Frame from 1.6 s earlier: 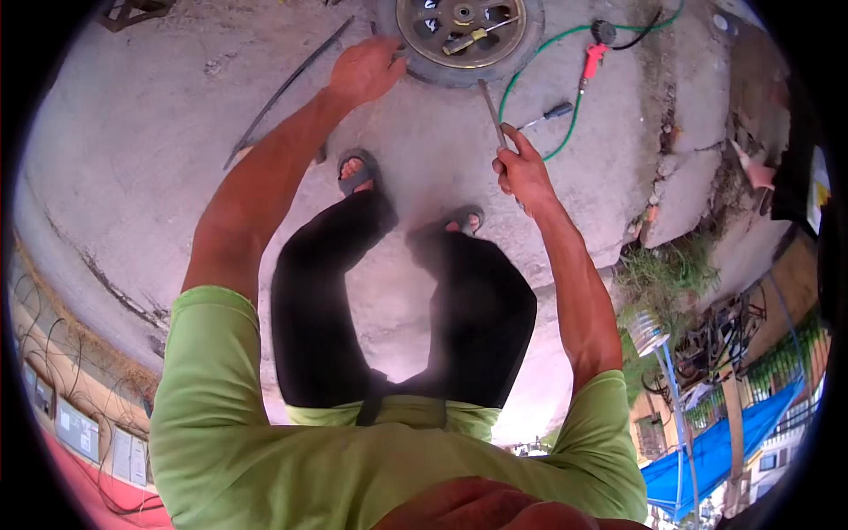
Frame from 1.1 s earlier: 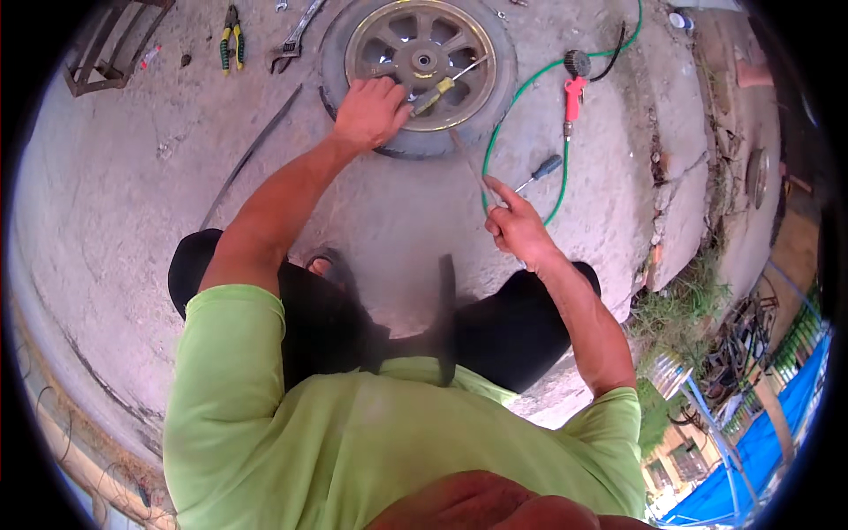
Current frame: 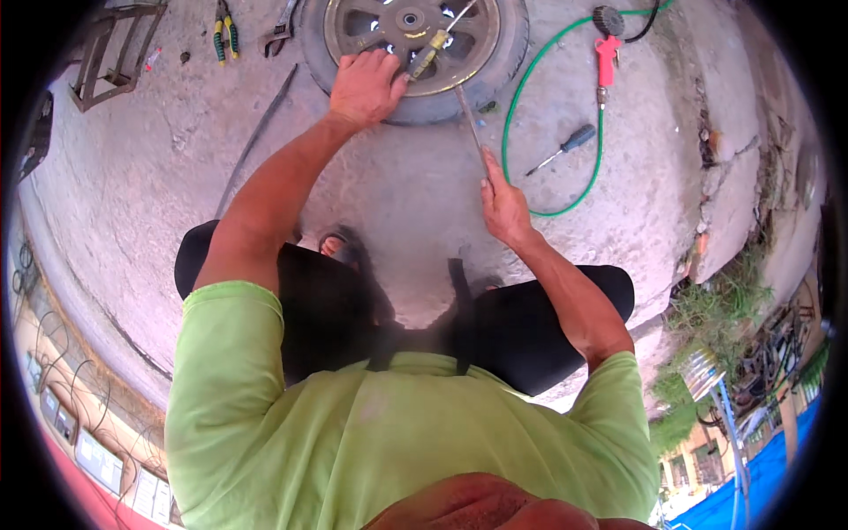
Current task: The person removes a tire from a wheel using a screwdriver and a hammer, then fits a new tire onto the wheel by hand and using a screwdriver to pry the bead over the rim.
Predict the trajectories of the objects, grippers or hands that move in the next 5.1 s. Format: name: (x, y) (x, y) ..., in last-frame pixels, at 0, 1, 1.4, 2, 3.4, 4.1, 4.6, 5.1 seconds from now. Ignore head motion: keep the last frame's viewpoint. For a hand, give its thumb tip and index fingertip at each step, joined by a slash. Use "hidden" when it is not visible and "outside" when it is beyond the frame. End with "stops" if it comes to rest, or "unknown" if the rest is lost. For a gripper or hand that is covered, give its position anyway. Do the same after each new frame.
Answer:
long red-handled screwdriver: (477, 140) (469, 125) (484, 143) (496, 126) (476, 135) stops
sledge hammer with wooden handle: (289, 230) (289, 230) (289, 230) (289, 230) (289, 230) (289, 230) (289, 230) (275, 215)
left hand: (405, 78)/(394, 65) (410, 76)/(393, 61) (410, 70)/(395, 57) (413, 74)/(396, 60) (418, 76)/(402, 61) (414, 73)/(396, 54) (263, 129)/(258, 113) (265, 226)/(257, 212)
right hand: (485, 185)/(487, 150) (482, 148)/(481, 135) (499, 178)/(494, 149) (528, 161)/(509, 133) (484, 157)/(486, 145) (481, 151)/(481, 138) (487, 145)/(486, 135) (479, 146)/(480, 138)

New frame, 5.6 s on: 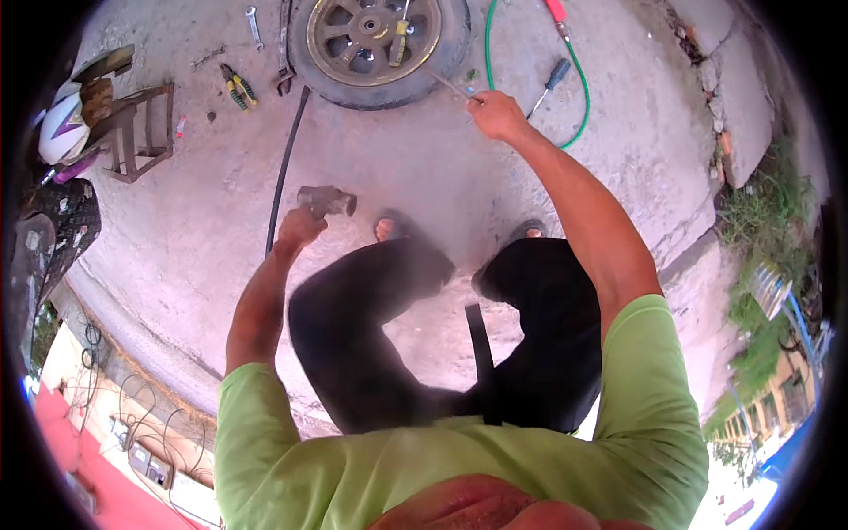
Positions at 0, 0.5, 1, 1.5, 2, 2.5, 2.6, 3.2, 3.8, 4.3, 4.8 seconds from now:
long red-handled screwdriver: (460, 93) (479, 117) (454, 128) (444, 136) (437, 125) (447, 117) (451, 111) (452, 110) (462, 115) (441, 111) (437, 128)
sledge hammer with wooden handle: (318, 209) (233, 234) (492, 242) (490, 205) (493, 187) (482, 78) (463, 11) outside hidden hidden hidden
left hand: (323, 221)/(313, 212) (252, 255)/(249, 250) (456, 265)/(445, 225) (462, 233)/(452, 204) (467, 218)/(455, 190) (432, 131)/(418, 103) (397, 68)/(384, 47) outside outside stops
right hand: (470, 102)/(476, 105) (471, 116)/(473, 131) (449, 115)/(448, 129) (437, 116)/(432, 133) (433, 112)/(428, 129) (456, 123)/(459, 140) (462, 123)/(464, 138) (469, 121)/(471, 137) (469, 117)/(473, 135) (453, 121)/(459, 127) (444, 149)/(438, 146)

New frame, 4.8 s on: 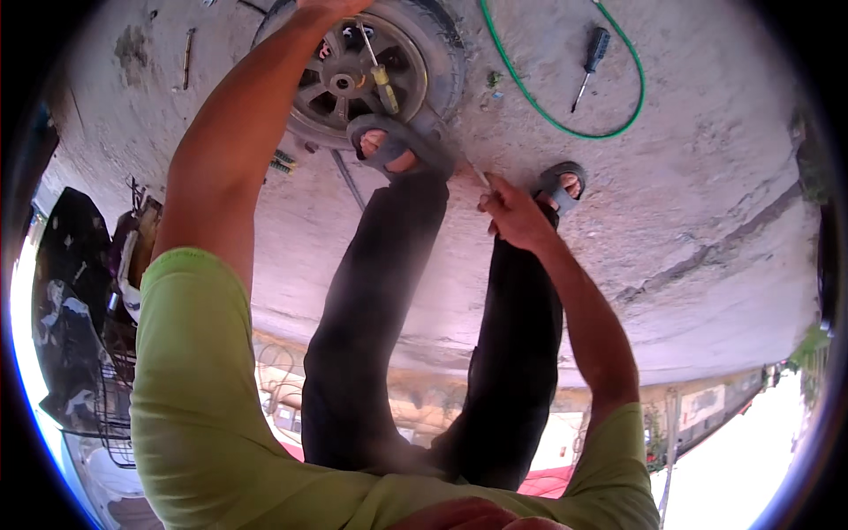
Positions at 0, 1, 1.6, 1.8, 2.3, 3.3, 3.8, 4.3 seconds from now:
long red-handled screwdriver: (474, 168) (444, 158) (449, 146) (450, 148) (454, 154) (360, 208) (342, 174) hidden
left hand: outside (443, 128)/(451, 140) (443, 128)/(453, 138) (448, 129)/(452, 138) (459, 125)/(467, 139) (367, 172)/(374, 184) (358, 147)/(356, 153) (369, 124)/(378, 120)
right hand: (486, 198)/(482, 184) (458, 186)/(460, 217) (440, 178)/(439, 198) (441, 165)/(439, 183) (451, 179)/(454, 204) (361, 234)/(371, 260) (334, 186)/(339, 213) (326, 168)/(325, 192)

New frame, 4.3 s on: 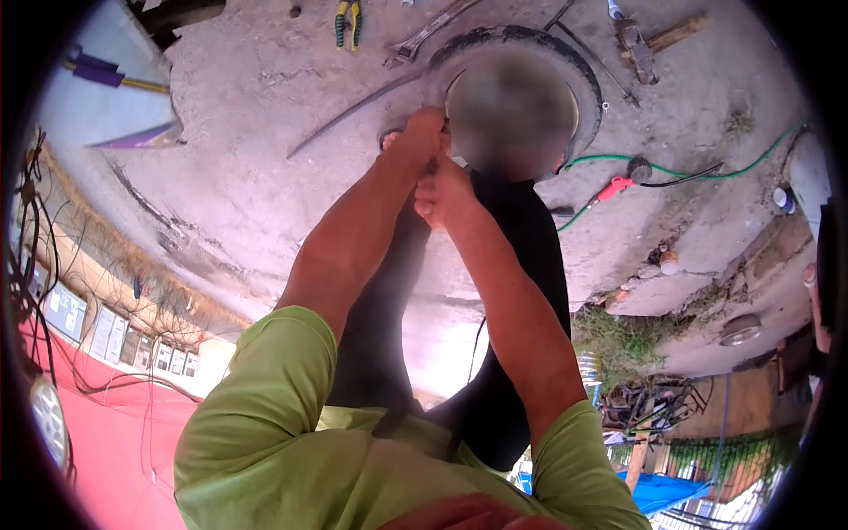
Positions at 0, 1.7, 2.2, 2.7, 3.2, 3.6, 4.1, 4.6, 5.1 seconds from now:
long red-handled screwdriver: hidden hidden hidden (359, 164) (384, 115) (373, 130) stops
yellow and black screwdriver: (517, 140) (517, 140) (517, 140) (517, 140) (518, 142) (522, 126) (452, 239) (415, 285) (408, 275)
scooter wheel with tire: (511, 106) (511, 106) (511, 106) (511, 106) (511, 106) (511, 106) (511, 106) (499, 121) (510, 122)
left hand: (444, 115)/(452, 121) (451, 105)/(454, 117) (444, 104)/(448, 119) (397, 117)/(393, 133) (374, 129)/(371, 124) (340, 170)/(342, 166) (355, 190)/(356, 183) (434, 100)/(436, 94) (467, 103)/(465, 84)
right hand: (439, 147)/(433, 170) (446, 136)/(439, 165) (426, 151)/(414, 172) (435, 157)/(434, 163) (485, 127)/(520, 143) (501, 121)/(526, 135) (459, 232)/(447, 224) (405, 286)/(395, 271) (396, 274)/(387, 263)

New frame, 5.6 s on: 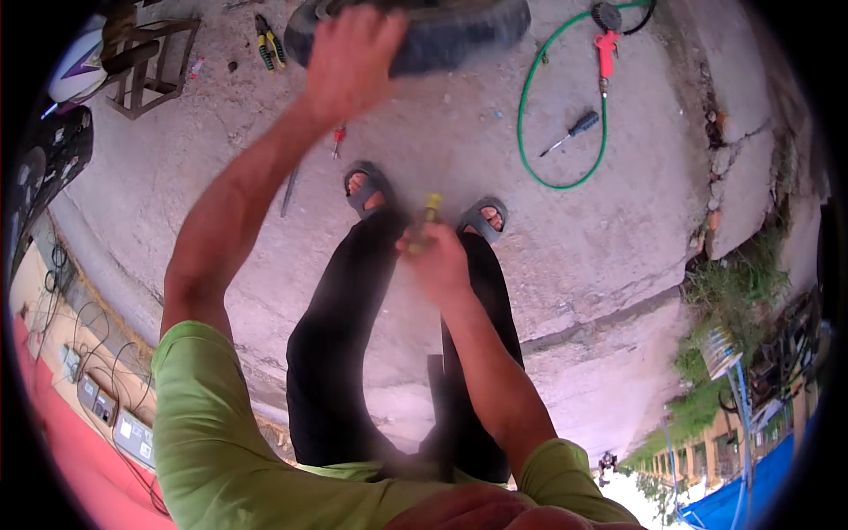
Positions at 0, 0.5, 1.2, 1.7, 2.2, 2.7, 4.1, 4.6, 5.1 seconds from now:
yellow and black screwdriver: (432, 207) (442, 210) (406, 246) (340, 133) (341, 73) (316, 53) (436, 1) (465, 7) (476, 37)
scooter wheel with tire: (411, 29) (429, 50) (435, 68) stops
left hand: (398, 65)/(399, 18) (430, 143)/(437, 115) (414, 245)/(417, 241) (355, 147)/(345, 124) (355, 79)/(357, 77) (332, 68)/(335, 74) (442, 14)/(438, 19) (457, 26)/(453, 31) (474, 50)/(474, 51)
right hand: (430, 224)/(417, 217) (442, 228)/(429, 219) (409, 272)/(404, 261) (271, 285)/(274, 259) (267, 202)/(271, 202) (256, 146)/(261, 150) (225, 203)/(245, 205) (196, 189)/(212, 189) (213, 220)/(230, 217)

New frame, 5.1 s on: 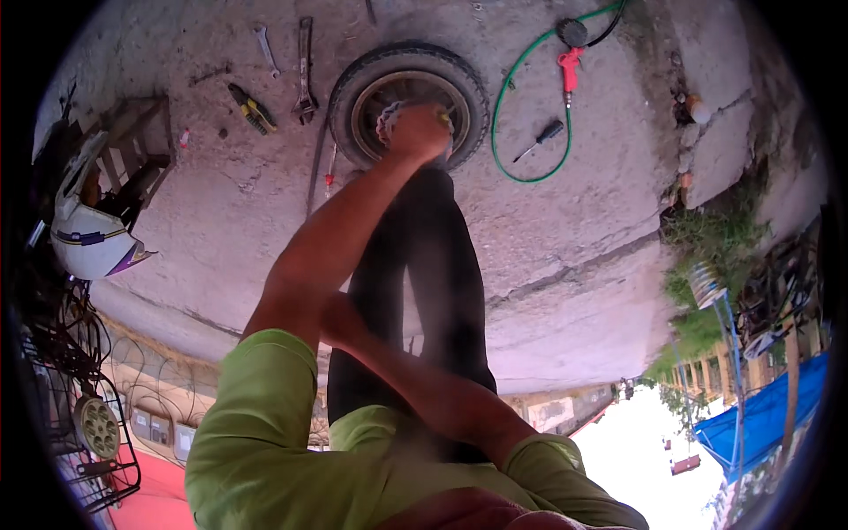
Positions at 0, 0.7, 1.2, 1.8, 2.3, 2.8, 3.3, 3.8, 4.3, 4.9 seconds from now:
yellow and black screwdriver: (443, 117) (385, 161) (354, 187) (344, 175) (334, 164) (335, 125) (339, 149) (379, 206) (347, 246) (347, 256)
left hand: (441, 118)/(442, 111) (445, 119)/(442, 114) (367, 194)/(366, 188) (367, 179)/(366, 180) (342, 166)/(339, 157) (346, 137)/(345, 137) (336, 153)/(345, 151) (367, 206)/(383, 198) (338, 182)/(331, 180) (326, 182)/(325, 179)
right hand: (297, 310)/(301, 297) (296, 308)/(292, 299) (323, 314)/(324, 306) (331, 297)/(327, 293) (331, 296)/(330, 294) (324, 288)/(322, 285) (339, 258)/(338, 257) (363, 225)/(362, 234) (341, 269)/(340, 278) (345, 272)/(346, 281)

